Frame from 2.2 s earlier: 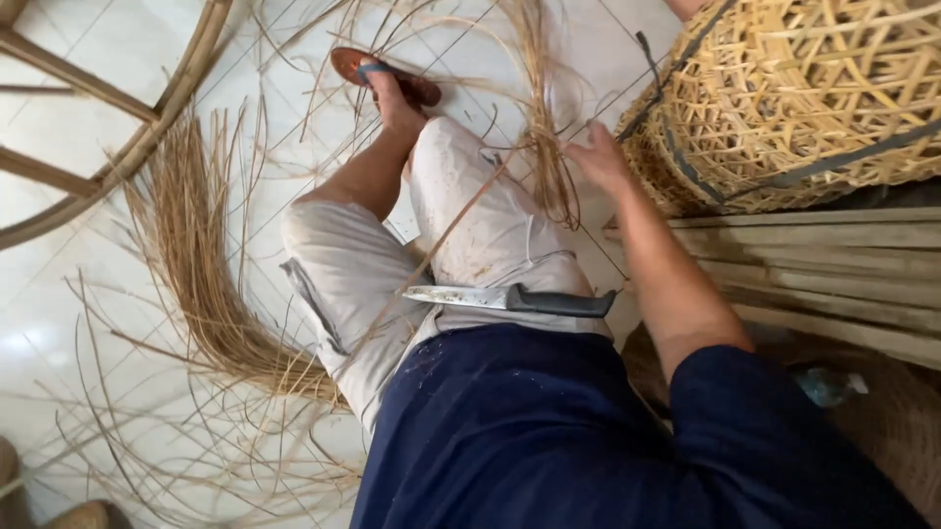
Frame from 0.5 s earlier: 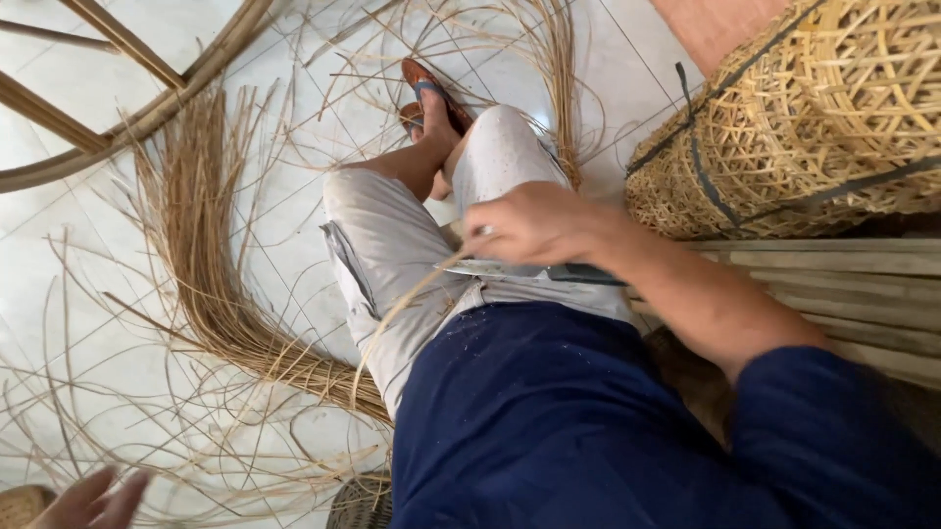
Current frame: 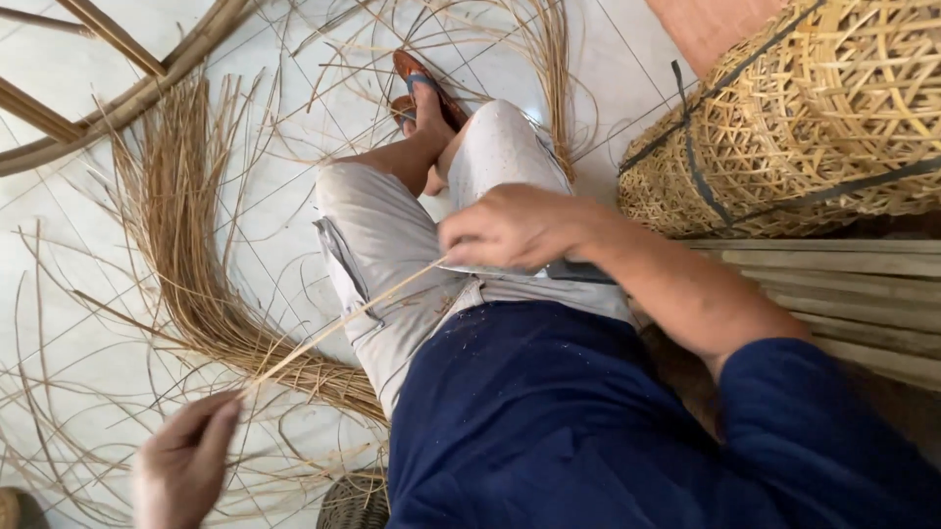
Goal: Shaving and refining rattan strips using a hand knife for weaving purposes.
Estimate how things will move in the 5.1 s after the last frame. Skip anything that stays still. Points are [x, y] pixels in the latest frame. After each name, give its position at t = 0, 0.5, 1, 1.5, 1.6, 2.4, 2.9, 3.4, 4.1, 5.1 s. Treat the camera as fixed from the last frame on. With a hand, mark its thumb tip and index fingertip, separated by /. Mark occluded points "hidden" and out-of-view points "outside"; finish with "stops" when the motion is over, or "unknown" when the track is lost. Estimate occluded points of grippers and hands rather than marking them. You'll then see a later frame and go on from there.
thin rattan strip: [346, 319] [435, 264] [432, 279] [380, 311] [376, 280] [317, 274] [318, 338] [367, 331] [425, 349] [659, 67]
left hand: [237, 411]/[238, 399] [213, 472]/[200, 461] [405, 319]/[411, 296] [271, 354]/[192, 356] [257, 365]/[171, 371] [333, 284]/[314, 252] [363, 337]/[350, 325] [318, 332]/[323, 328] [312, 281]/[310, 256] unknown
right hand: [451, 266]/[465, 269] [501, 222]/[505, 223] [485, 243]/[466, 252] [476, 277]/[456, 275] [475, 267]/[455, 258] [470, 304]/[448, 306] [452, 316]/[451, 324] [495, 294]/[501, 307] [448, 330]/[447, 311] [653, 66]/[621, 102]

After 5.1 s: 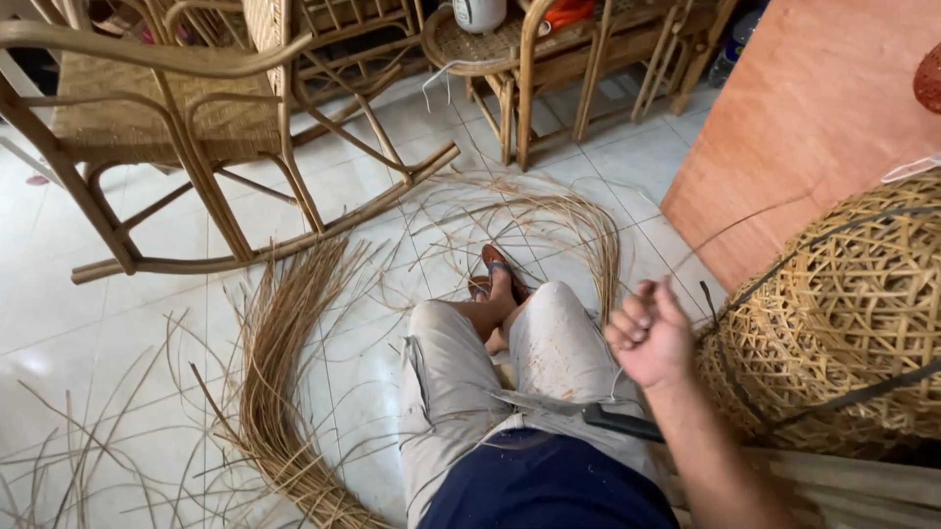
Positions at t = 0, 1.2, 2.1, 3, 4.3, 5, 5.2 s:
black-handled knife: [582, 411] [582, 411] [582, 411] [582, 411] [494, 366] [536, 383] [556, 350]
thin rattan strip: [669, 275] [498, 263] [493, 290] [450, 363] [463, 374] [473, 372] [472, 377]
right hand: [667, 274]/[642, 290] [577, 144]/[547, 154] [567, 199]/[547, 205] [512, 314]/[493, 309] [490, 377]/[467, 346] [518, 376]/[504, 331] [557, 340]/[544, 311]

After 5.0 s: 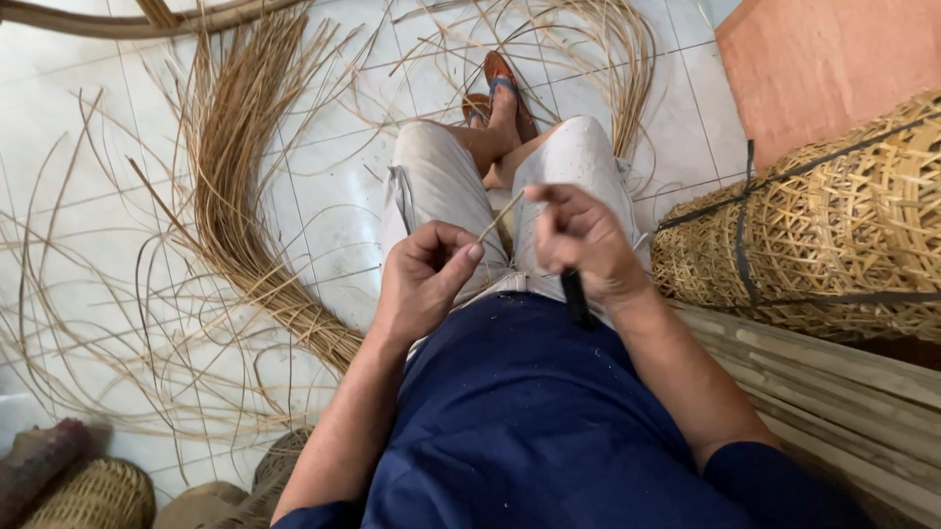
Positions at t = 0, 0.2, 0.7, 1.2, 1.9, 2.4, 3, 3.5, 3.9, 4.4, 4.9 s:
black-handled knife: [566, 264] [600, 225] [507, 259] [628, 123] [497, 267] [519, 239] [506, 247] [503, 255] [520, 252] [543, 225] [499, 261]
thin rattan strip: [482, 237] [481, 243] [486, 257] [454, 222] [487, 249] [487, 236] [486, 238] [483, 234] [485, 241] [481, 237] [480, 246]
left hand: [478, 248]/[475, 245] [479, 255]/[477, 250] [491, 254]/[489, 257] [446, 234]/[447, 236] [492, 246]/[492, 251] [481, 244]/[485, 249] [479, 247]/[479, 247] [470, 249]/[472, 249] [481, 251]/[481, 256] [473, 251]/[475, 253] [471, 250]/[474, 258]
right hand: [539, 248]/[529, 188] [595, 209]/[584, 167] [513, 278]/[489, 227] [613, 132]/[601, 109] [490, 276]/[465, 225] [513, 238]/[495, 216] [510, 259]/[486, 219] [507, 267]/[478, 220] [517, 252]/[493, 214] [537, 226]/[511, 179] [505, 272]/[476, 233]

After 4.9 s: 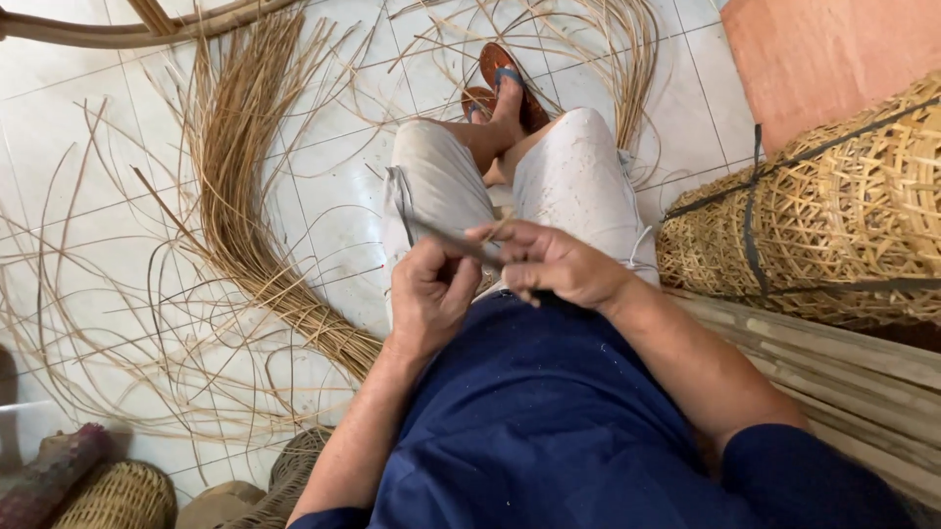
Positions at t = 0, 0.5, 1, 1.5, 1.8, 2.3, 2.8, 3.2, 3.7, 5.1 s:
black-handled knife: [497, 262] [520, 234] [509, 244] [553, 222] [531, 233] [548, 218] [569, 216] [563, 202] [542, 236] [580, 199]
right hand: [503, 272]/[473, 233] [522, 242]/[493, 198] [514, 253]/[489, 214] [542, 206]/[525, 160] [526, 231]/[509, 192] [535, 207]/[514, 167] [556, 202]/[532, 158] [556, 201]/[536, 163] [529, 230]/[502, 192] [572, 182]/[554, 141]

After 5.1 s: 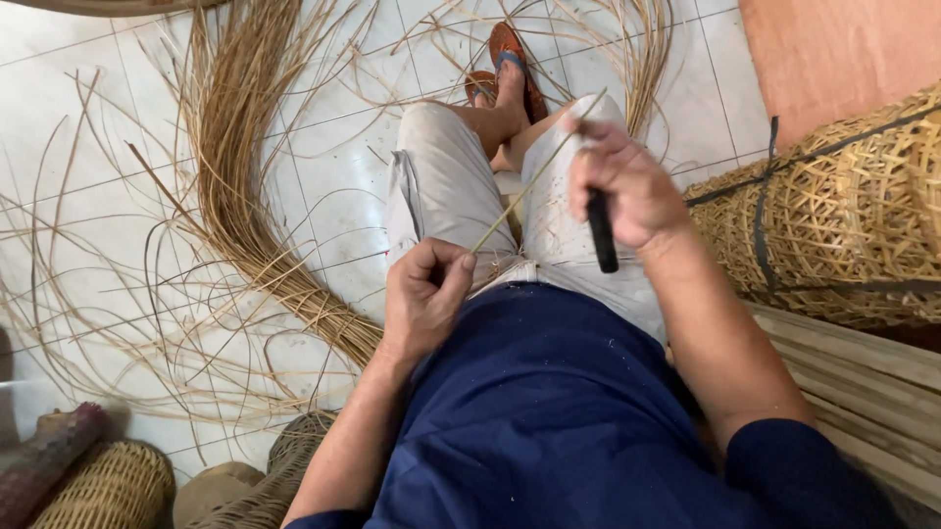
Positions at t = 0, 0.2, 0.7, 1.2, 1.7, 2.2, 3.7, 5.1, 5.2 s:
black-handled knife: [593, 188] [545, 235] [567, 230] [613, 196] [498, 253] [495, 253] [496, 251] [508, 242] [499, 256]
thin rattan strip: [479, 244] [482, 232] [480, 240] [474, 234] [489, 236] [490, 235] [496, 235] [486, 248] [499, 244]
left hand: [468, 258]/[468, 261] [470, 245]/[472, 251] [469, 253]/[472, 253] [466, 250]/[472, 242] [491, 243]/[499, 257] [492, 245]/[489, 265] [485, 256]/[485, 260] [485, 252]/[486, 247] [489, 256]/[490, 258]
right hand: [585, 170]/[568, 126] [534, 229]/[509, 179] [553, 227]/[531, 170] [599, 185]/[589, 111] [506, 266]/[489, 201] [502, 267]/[502, 230] [501, 263]/[507, 225] [509, 256]/[506, 222] [502, 265]/[489, 230]

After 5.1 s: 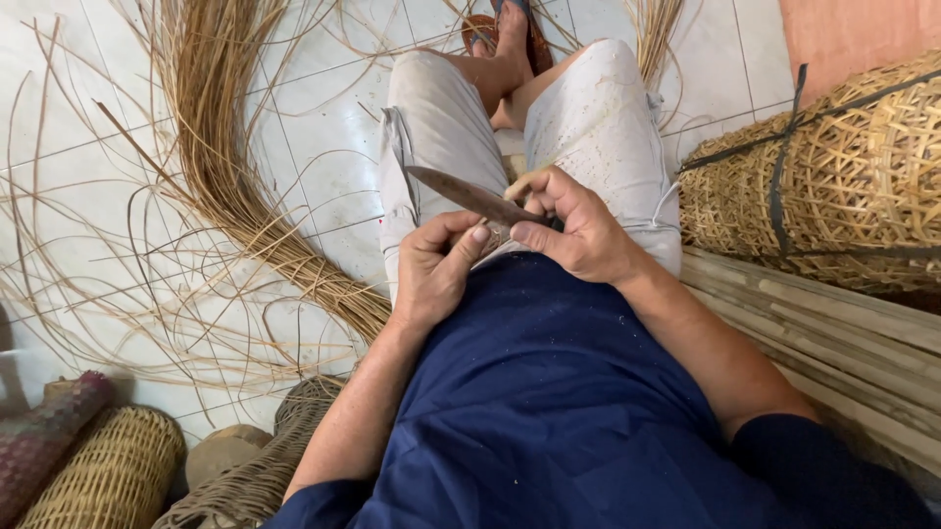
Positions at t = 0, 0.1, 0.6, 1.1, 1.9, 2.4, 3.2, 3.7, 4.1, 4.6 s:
black-handled knife: [512, 213] [502, 228] [516, 222] [503, 223] [498, 233] [527, 191] [526, 189] [628, 148] [506, 229] [546, 205]
thin rattan strip: [488, 219] [502, 215] [501, 210] [498, 208] [500, 214] [505, 216] [509, 217] [472, 197] [491, 202] [500, 220]
left hand: [487, 224]/[488, 218] [492, 228]/[492, 230] [491, 225]/[493, 223] [498, 238]/[495, 231] [501, 219]/[509, 218] [499, 227]/[499, 227] [499, 230]/[498, 228] [461, 212]/[465, 210] [479, 213]/[488, 226] [496, 232]/[496, 238]
right hand: [513, 228]/[510, 191] [505, 239]/[491, 200] [530, 235]/[499, 194] [510, 235]/[488, 188] [510, 246]/[488, 208] [506, 219]/[513, 214] [510, 218]/[523, 221] [635, 138]/[583, 153] [520, 246]/[482, 198] [553, 216]/[522, 181]

